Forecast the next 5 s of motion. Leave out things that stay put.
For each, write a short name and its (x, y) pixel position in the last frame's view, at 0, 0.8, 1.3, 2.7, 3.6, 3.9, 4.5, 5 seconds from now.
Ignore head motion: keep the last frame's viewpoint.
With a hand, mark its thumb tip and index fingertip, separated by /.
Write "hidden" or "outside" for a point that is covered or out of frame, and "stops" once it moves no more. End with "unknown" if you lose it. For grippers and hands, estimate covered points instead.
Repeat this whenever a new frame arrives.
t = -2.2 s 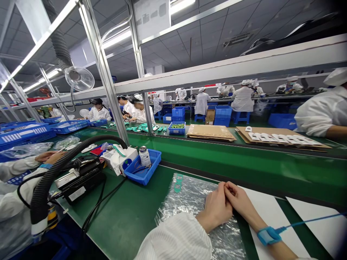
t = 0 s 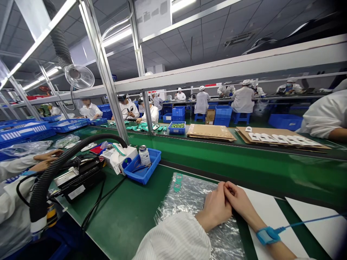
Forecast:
left hand: (228, 202)/(228, 186) (228, 201)/(228, 186) (230, 202)/(229, 187) (228, 201)/(229, 187) (225, 196)/(226, 182) stops

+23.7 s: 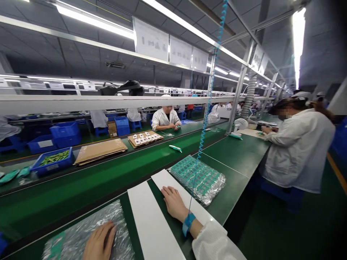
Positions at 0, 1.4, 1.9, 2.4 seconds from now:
white and teal digital thermometer: (176, 148) (151, 155) outside hidden
left hand: (115, 230)/(115, 225) (111, 228)/(115, 223) outside unknown
right hand: (166, 199)/(160, 191) (158, 158)/(158, 158) outside (59, 253)/(64, 255)

